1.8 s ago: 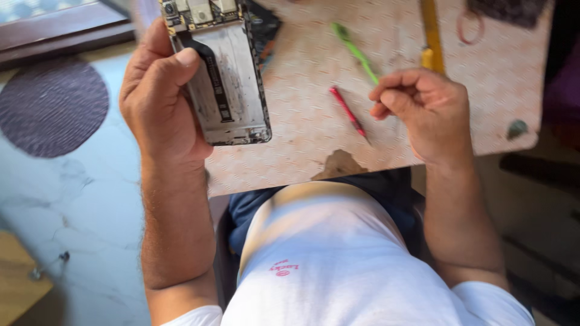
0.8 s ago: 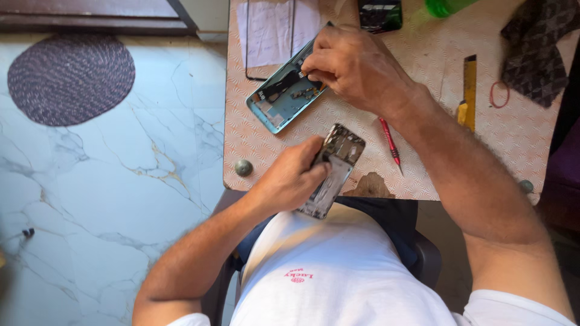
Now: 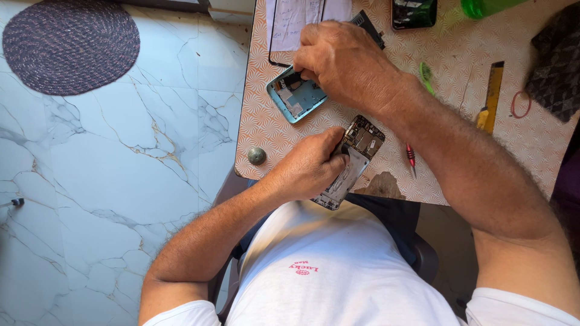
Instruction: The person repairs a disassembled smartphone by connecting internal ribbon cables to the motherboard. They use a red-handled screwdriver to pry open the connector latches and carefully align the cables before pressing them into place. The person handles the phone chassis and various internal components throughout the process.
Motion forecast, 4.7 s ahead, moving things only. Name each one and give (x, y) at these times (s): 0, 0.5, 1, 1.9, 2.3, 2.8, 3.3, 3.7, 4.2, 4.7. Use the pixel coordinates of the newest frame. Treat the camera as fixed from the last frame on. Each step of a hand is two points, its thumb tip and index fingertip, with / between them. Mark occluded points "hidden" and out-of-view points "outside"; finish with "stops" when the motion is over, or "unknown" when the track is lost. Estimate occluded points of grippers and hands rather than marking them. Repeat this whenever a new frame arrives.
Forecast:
open phone chassis with motherboard: (349, 162) (342, 145) (354, 112) (354, 112) (352, 106) (361, 112) (358, 111) (357, 115) stops
black ribbon cable marked MB/SUB: (293, 78) (392, 57) (405, 96) (404, 126) (400, 133) (392, 133) (406, 125) (394, 133) stops
left hand: (344, 157)/(342, 150) (341, 143)/(351, 119) (374, 114)/(363, 108) (364, 114)/(363, 52) (355, 98)/(347, 76) (361, 103)/(356, 79) (360, 98)/(356, 82) (361, 99)/(351, 79) (363, 101)/(354, 82) (367, 103)/(357, 76)
right hand: (299, 69)/(301, 67) (390, 67)/(394, 16) (406, 101)/(416, 88) (407, 130)/(413, 121) (404, 129)/(403, 120) (388, 128)/(389, 123) (404, 123)/(413, 106) (396, 128)/(395, 123) stops

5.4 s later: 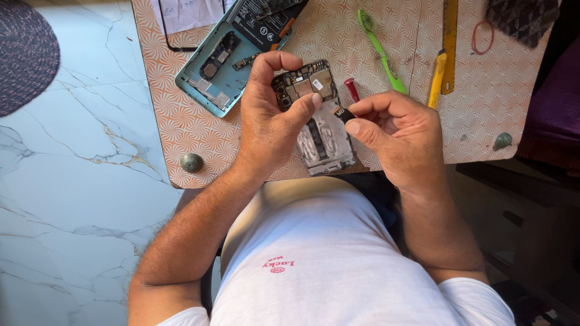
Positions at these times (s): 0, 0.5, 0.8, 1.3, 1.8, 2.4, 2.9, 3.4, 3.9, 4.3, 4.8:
open phone chassis with motherboard: (314, 118) (320, 119) (323, 117) (342, 129) (347, 115) (344, 114) (345, 118) (347, 120) stops
black ribbon cable marked MB/SUB: (352, 127) (354, 119) (357, 120) (393, 118) (378, 114) (363, 106) (363, 107) (366, 109) (366, 112) stops
left hand: (317, 99)/(297, 64) (321, 101)/(301, 63) (318, 99)/(301, 79) (328, 119)/(317, 90) (320, 118)/(323, 90) (313, 116)/(321, 93) (313, 120)/(321, 97) (315, 122)/(324, 99) (322, 117)/(324, 100) (326, 120)/(325, 103) (321, 120)/(324, 104)
right hand: (352, 126)/(355, 109) (351, 122)/(359, 102) (357, 125)/(364, 118) (374, 121)/(380, 112) (363, 115)/(373, 99) (349, 110)/(359, 97) (353, 107)/(360, 97) (356, 110)/(365, 100) (352, 113)/(363, 103) stops

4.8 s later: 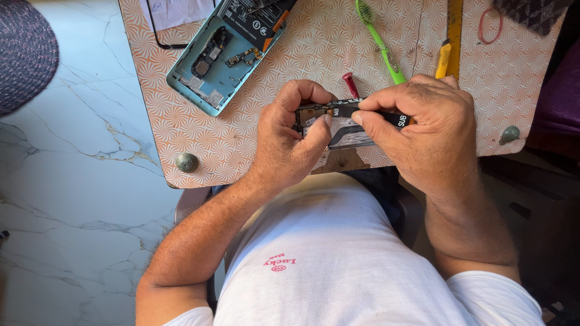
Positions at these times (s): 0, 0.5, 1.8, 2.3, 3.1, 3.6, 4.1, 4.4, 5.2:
left hand: (324, 120)/(327, 104) (323, 120)/(327, 104) (313, 116)/(324, 95) (314, 116)/(325, 96) (324, 114)/(323, 99) (325, 115)/(323, 102) (326, 114)/(324, 104) (331, 114)/(323, 104) (324, 116)/(323, 103)
right hand: (356, 113)/(365, 106) (354, 116)/(368, 111) (338, 106)/(359, 97) (338, 107)/(359, 96) (339, 103)/(358, 94) (339, 107)/(358, 96) (337, 109)/(356, 94) (337, 112)/(357, 100) (339, 114)/(353, 96)

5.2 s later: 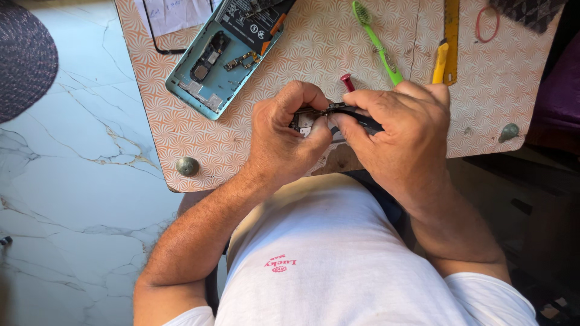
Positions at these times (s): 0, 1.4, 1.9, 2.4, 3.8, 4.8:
open phone chassis with motherboard: (344, 123) (344, 125) (344, 126) (343, 126) (344, 135) (351, 154)
black ribbon cable marked MB/SUB: (357, 115) (364, 120) (365, 118) (361, 121) (362, 124) (354, 137)
left hand: (321, 120)/(319, 108) (314, 125)/(322, 101) (319, 125)/(320, 104) (321, 121)/(320, 105) (319, 128)/(320, 118) (330, 130)/(332, 78)
right hand: (336, 118)/(349, 101) (335, 123)/(354, 110) (336, 116)/(352, 104) (336, 120)/(351, 106) (344, 133)/(346, 117) (358, 143)/(347, 128)

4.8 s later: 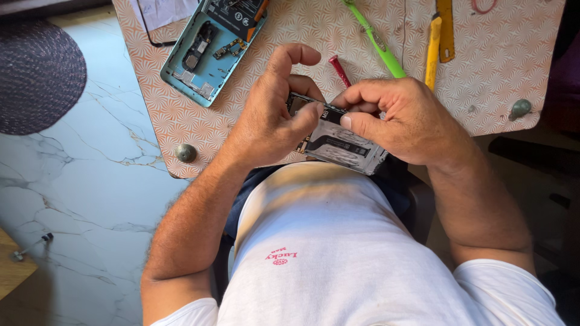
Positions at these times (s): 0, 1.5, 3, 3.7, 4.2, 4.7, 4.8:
open phone chassis with motherboard: (339, 134) (324, 104) (333, 95) (325, 93) (325, 92) (323, 84) (320, 84)
black ribbon cable marked MB/SUB: (343, 118) (354, 121) (359, 118) (351, 111) (350, 110) (347, 103) (343, 106)
left hand: (315, 110)/(313, 56) (311, 92)/(309, 56) (315, 84)/(312, 50) (317, 84)/(310, 51) (317, 83)/(309, 52) (312, 80)/(310, 56) (306, 77)/(304, 54)
right hand: (346, 123)/(335, 109) (335, 86)/(340, 87) (332, 85)/(325, 67) (337, 78)/(340, 79) (338, 76)/(338, 81) (344, 69)/(334, 68) (339, 72)/(333, 75)

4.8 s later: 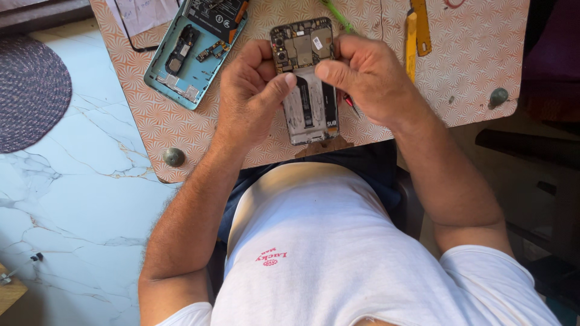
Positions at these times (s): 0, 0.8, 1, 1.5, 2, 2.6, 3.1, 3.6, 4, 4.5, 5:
open phone chassis with motherboard: (305, 81) (300, 73) (295, 70) (299, 67) (327, 138) (324, 131) (323, 132) (320, 137) (322, 141) (321, 123) (301, 87)
black ribbon cable marked MB/SUB: (329, 101) (326, 91) (321, 84) (327, 71) (331, 115) (310, 116) (307, 120) (309, 121) (311, 123) (304, 108) (316, 70)
left hand: (291, 75)/(288, 53) (288, 74)/(281, 54) (282, 68)/(273, 47) (279, 67)/(235, 24) (314, 122)/(313, 112) (318, 112)/(314, 98) (310, 117)/(308, 104) (312, 124)/(312, 107) (312, 120)/(314, 108) (316, 115)/(309, 83) (277, 98)/(243, 50)
right hand: (323, 68)/(317, 71) (320, 57)/(322, 59) (321, 73)/(319, 64) (346, 94)/(334, 78) (344, 107)/(327, 96) (330, 125)/(322, 97) (325, 125)/(320, 102) (327, 110)/(322, 103) (327, 115)/(324, 105) (332, 108)/(333, 75) (334, 109)/(353, 64)

